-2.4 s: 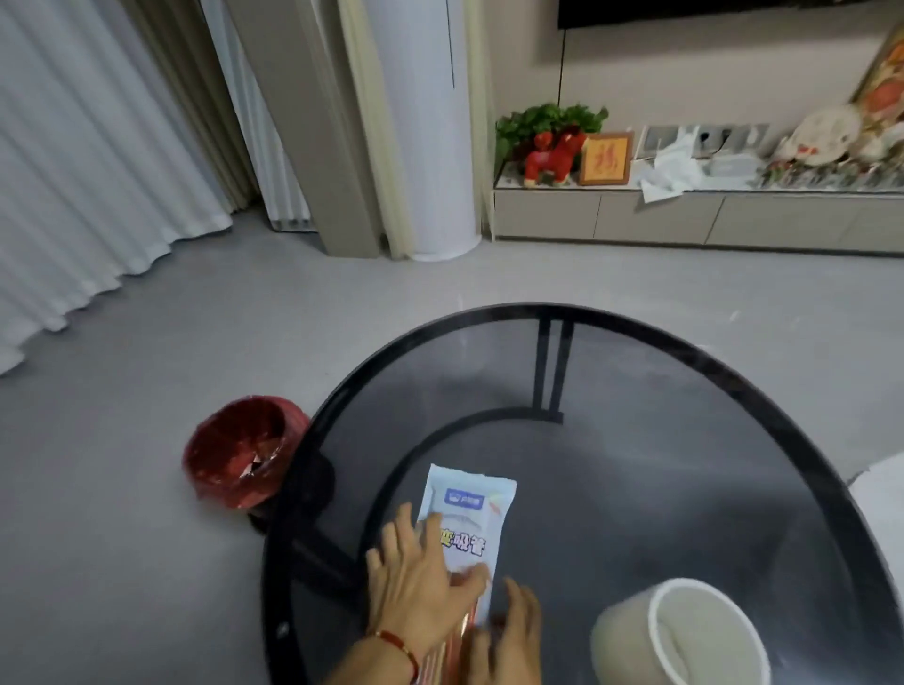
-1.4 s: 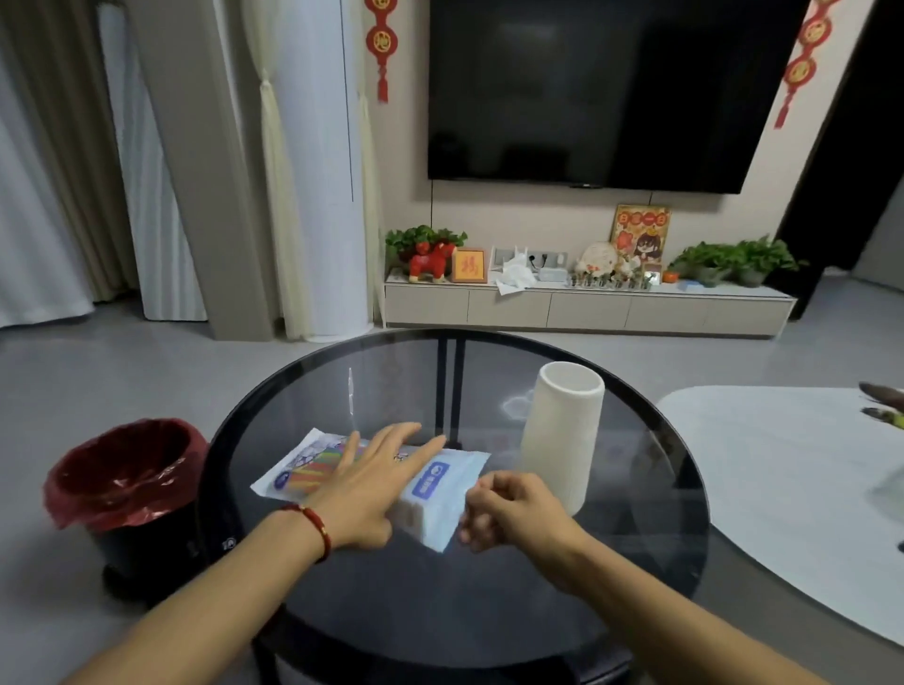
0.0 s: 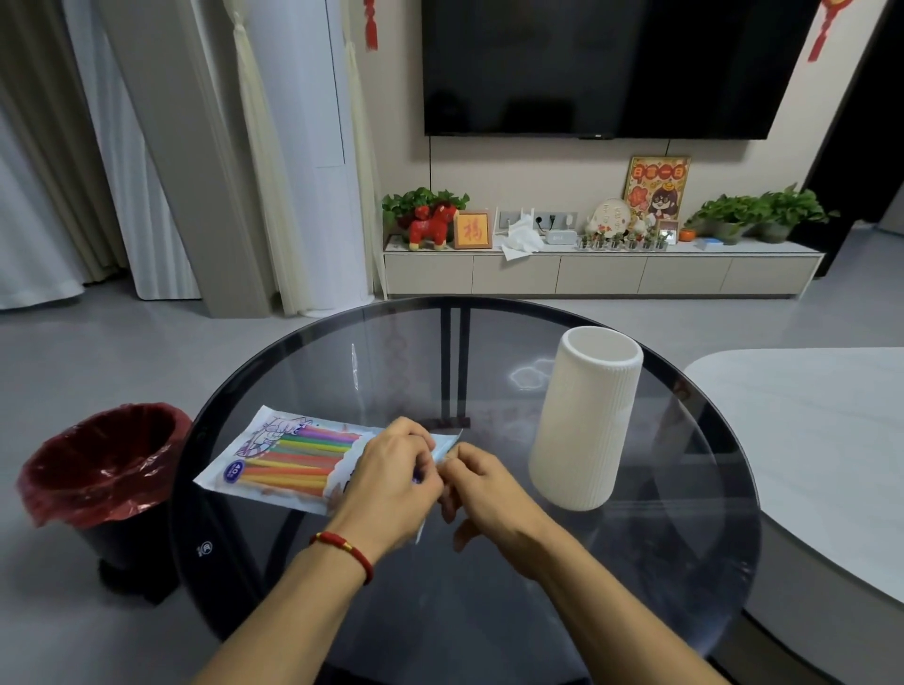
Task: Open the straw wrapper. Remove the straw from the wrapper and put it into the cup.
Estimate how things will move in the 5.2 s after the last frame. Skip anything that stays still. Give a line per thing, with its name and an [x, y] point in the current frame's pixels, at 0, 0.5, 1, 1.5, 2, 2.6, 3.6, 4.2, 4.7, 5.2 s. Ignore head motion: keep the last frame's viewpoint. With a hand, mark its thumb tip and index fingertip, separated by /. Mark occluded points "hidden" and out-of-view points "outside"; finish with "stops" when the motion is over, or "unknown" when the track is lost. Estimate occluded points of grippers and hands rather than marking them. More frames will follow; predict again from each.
plastic straw packet: [328, 466] [335, 467] [336, 473] [327, 477] [320, 503] [306, 511] [309, 522] [294, 545] [292, 552] [283, 552]
bunch of colorful straws: hidden hidden hidden hidden hidden [476, 477] [489, 513] [597, 497] [659, 433] [626, 452]
left hand: [435, 468]/[430, 482] [439, 469]/[434, 481] [438, 450]/[433, 455] [453, 507]/[447, 408] [465, 536]/[455, 431] [446, 526]/[434, 418] [457, 559]/[463, 463] [513, 532]/[488, 520] [539, 523]/[532, 493] [503, 522]/[502, 499]
right hand: [445, 472]/[436, 485] [454, 465]/[449, 484] [465, 484]/[494, 507] [470, 469]/[490, 471] [453, 490]/[451, 490] [475, 486]/[478, 463] [507, 503]/[506, 501] [661, 463]/[636, 455] [570, 449]/[572, 481] [579, 479]/[587, 497]

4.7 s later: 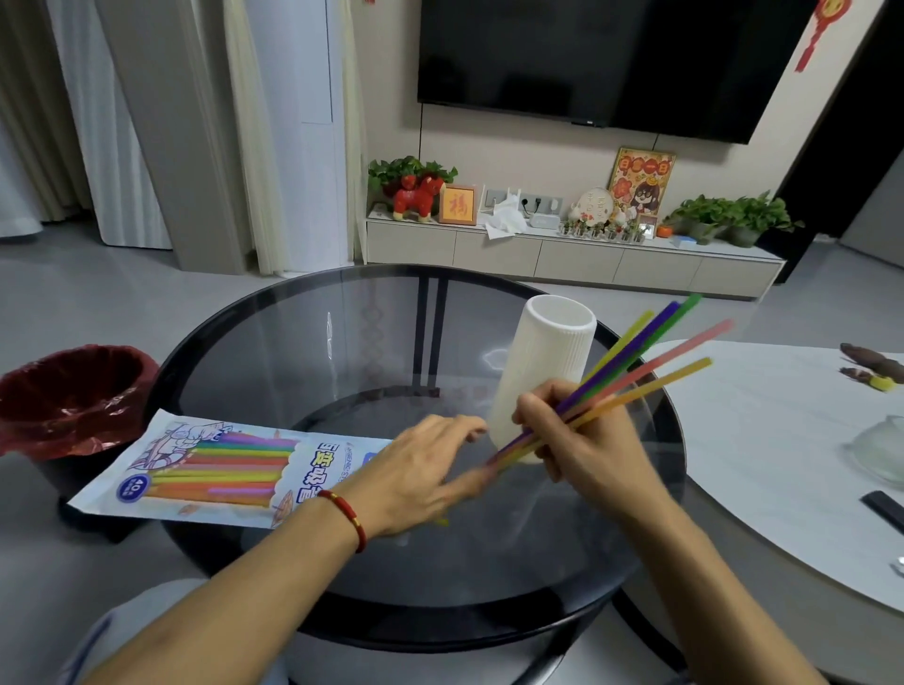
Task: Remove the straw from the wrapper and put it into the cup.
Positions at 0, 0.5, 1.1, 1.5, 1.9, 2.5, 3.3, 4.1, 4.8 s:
plastic straw packet: [261, 475] [251, 477] [242, 473] [245, 471] [250, 469] [269, 431] [263, 476] [240, 475] [230, 475]
bunch of colorful straws: [600, 388] [573, 408] [709, 248] [580, 311] [573, 316] stops
bunch of colorful straws: hidden hidden hidden hidden [423, 503] [439, 512] [438, 473] [451, 445] [448, 459]
left hand: [490, 463]/[487, 439] [458, 463]/[460, 446] [454, 434]/[461, 422] [446, 462]/[442, 418] [384, 560]/[412, 425] [367, 502]/[434, 412] [408, 523]/[451, 420] [425, 452]/[416, 454] [433, 470]/[422, 464]
right hand: [523, 398]/[522, 426] [529, 429]/[534, 445] [609, 267]/[599, 271] [558, 270]/[570, 260] [566, 408]/[562, 413] [437, 466]/[422, 481] [439, 470]/[447, 476] [457, 448]/[466, 432] [478, 476]/[488, 462]

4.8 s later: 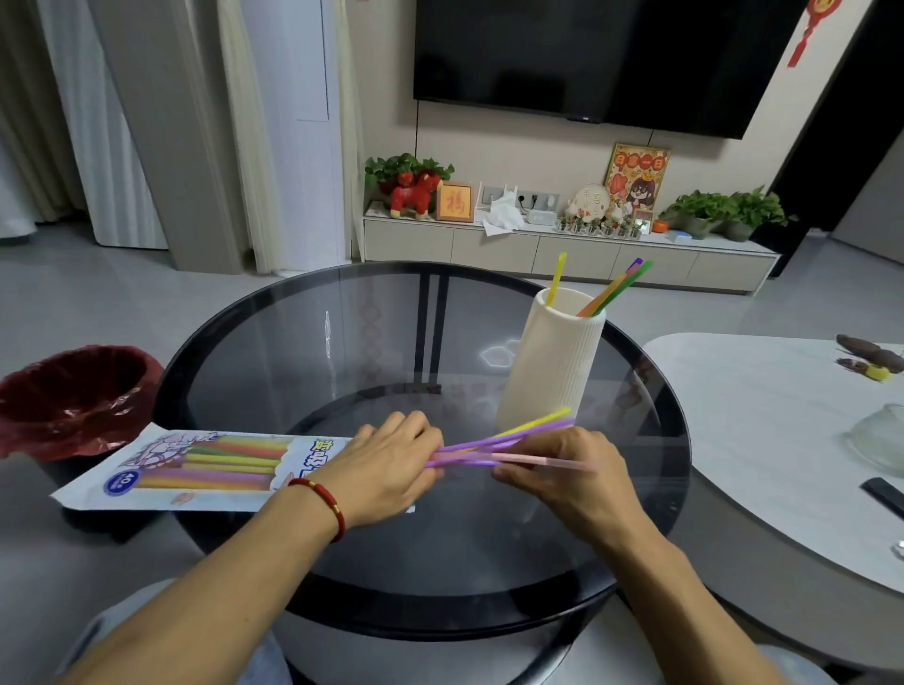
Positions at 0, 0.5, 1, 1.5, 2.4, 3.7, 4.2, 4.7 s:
plastic straw packet: [247, 470] [263, 472] [252, 477] [258, 481] [258, 481] [271, 473] [261, 473] [262, 473]
bunch of colorful straws: [459, 452] [486, 439] [680, 379] [702, 373] [546, 301] stops
bunch of colorful straws: hidden hidden hidden hidden hidden [457, 442] [469, 441] [516, 440]
left hand: [445, 464]/[434, 458] [459, 455]/[457, 449] [456, 475]/[454, 447] [485, 450]/[485, 376] [571, 388]/[506, 313] [384, 509]/[436, 411] [464, 457]/[455, 424] [438, 458]/[445, 460]
right hand: [491, 468]/[500, 454] [456, 449]/[458, 457] [604, 372]/[582, 399] [615, 372]/[603, 397] [548, 257]/[590, 222] [494, 435]/[491, 429] [529, 432]/[524, 428] [567, 400]/[544, 394]

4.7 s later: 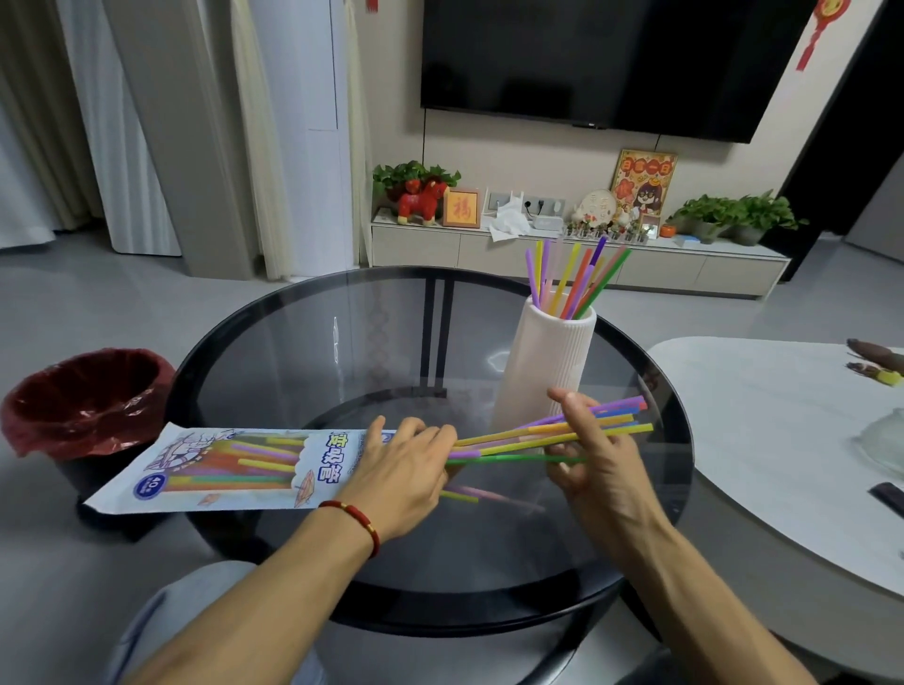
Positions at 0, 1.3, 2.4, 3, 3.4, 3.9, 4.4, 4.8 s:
plastic straw packet: [268, 470] [260, 476] [237, 473] stops
bunch of colorful straws: [516, 439] [693, 321] [537, 301] [492, 325] [483, 375] [513, 376] [536, 377] [538, 385]
left hand: [440, 458]/[446, 460] [443, 485]/[464, 459] [443, 439]/[438, 404] [487, 415]/[482, 424] [424, 420]/[431, 386] [449, 448]/[473, 434] [448, 448]/[468, 426] [470, 458]/[488, 453]
right hand: [566, 399]/[544, 395] [655, 303]/[647, 329] [502, 291]/[508, 322] [465, 324]/[477, 355] [455, 375]/[469, 404] [479, 381]/[482, 402] [497, 389]/[500, 416] [510, 396]/[496, 434]

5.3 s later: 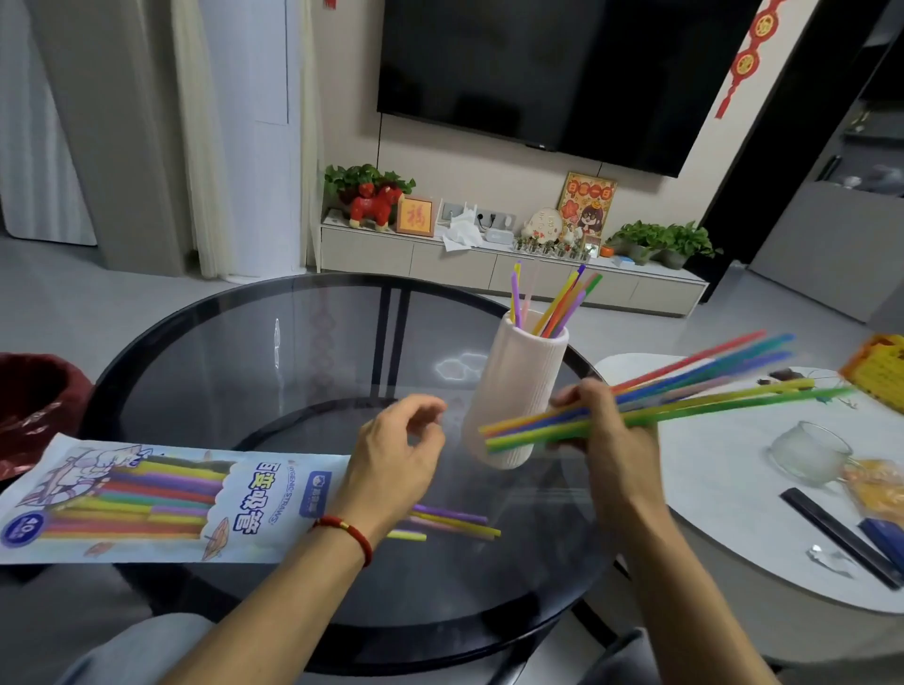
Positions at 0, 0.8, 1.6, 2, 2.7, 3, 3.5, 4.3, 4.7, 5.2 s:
plastic straw packet: [177, 503] [177, 503] [177, 503] [184, 499] [196, 482] stops
bunch of colorful straws: [650, 400] [596, 244] [497, 321] stops
bunch of purple and yellow straws: [424, 520] [424, 520] [424, 520] [374, 516] [431, 496] [487, 478] [517, 435] [615, 336] [584, 379] [630, 372]
left hand: [432, 424]/[446, 404] [546, 347]/[505, 319] [446, 432]/[404, 337] [355, 582]/[376, 438] [364, 546]/[389, 448] [469, 515]/[474, 409] [474, 445]/[465, 449] [459, 460]/[473, 430] [480, 483]/[495, 464] [454, 439]/[451, 396]
right hand: [579, 386]/[558, 402] [553, 268]/[539, 292] [568, 286]/[555, 295] [373, 552]/[393, 485] [483, 510]/[508, 500] [553, 500]/[571, 485] [624, 384]/[634, 364] [559, 366]/[554, 406] [533, 414]/[533, 447] [546, 407]/[534, 436]

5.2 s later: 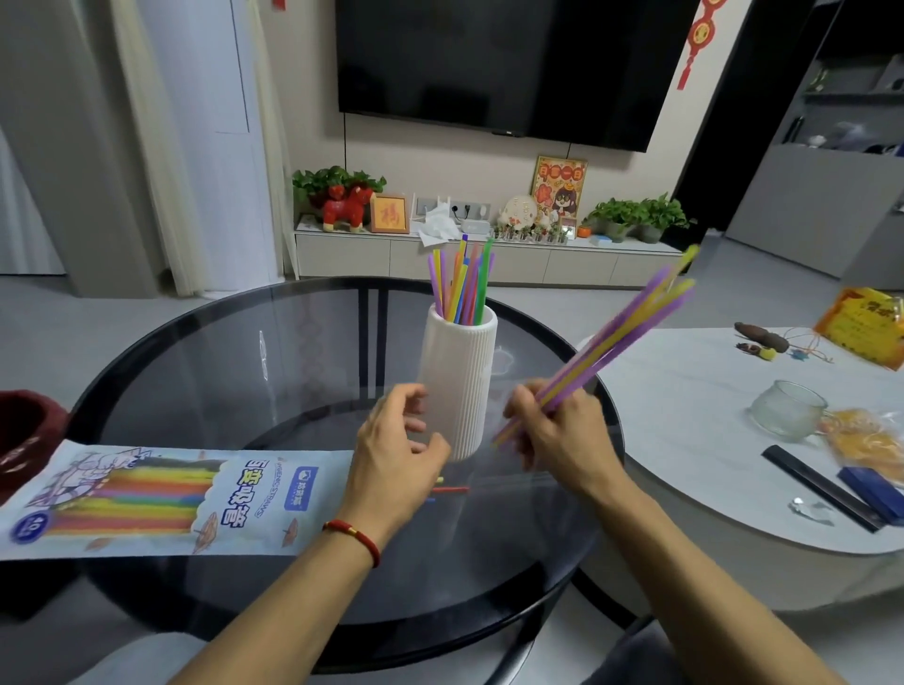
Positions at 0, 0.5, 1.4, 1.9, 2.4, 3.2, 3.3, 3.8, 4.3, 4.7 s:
plastic straw packet: [177, 501] [177, 501] [177, 501] [177, 501] [171, 496] [198, 497] [188, 492] stops
bunch of purple and yellow straws: [600, 349] [550, 193] [480, 297] [476, 309] [476, 309] [476, 309] [476, 309] [476, 309] [476, 309] hidden
bunch of red, blue, green and yellow straws: [444, 489] [444, 489] [444, 489] [444, 489] [444, 489] [370, 509] [377, 495] [461, 494] [528, 391] [489, 292]
left hand: [434, 432]/[428, 390] [432, 433]/[409, 370] [427, 424]/[398, 374] [407, 426]/[390, 380] [341, 567]/[343, 437] [368, 557]/[369, 431] [350, 557]/[356, 440] [430, 506]/[452, 448] [487, 438]/[481, 457] [458, 433]/[455, 401]
right hand: [522, 391]/[512, 421] [478, 266]/[487, 299] [462, 237]/[482, 279] [496, 222]/[490, 246] [464, 312]/[454, 317] [379, 518]/[399, 518] [407, 505]/[433, 508] [504, 495]/[516, 510] [467, 452]/[484, 441] [466, 330]/[468, 360]

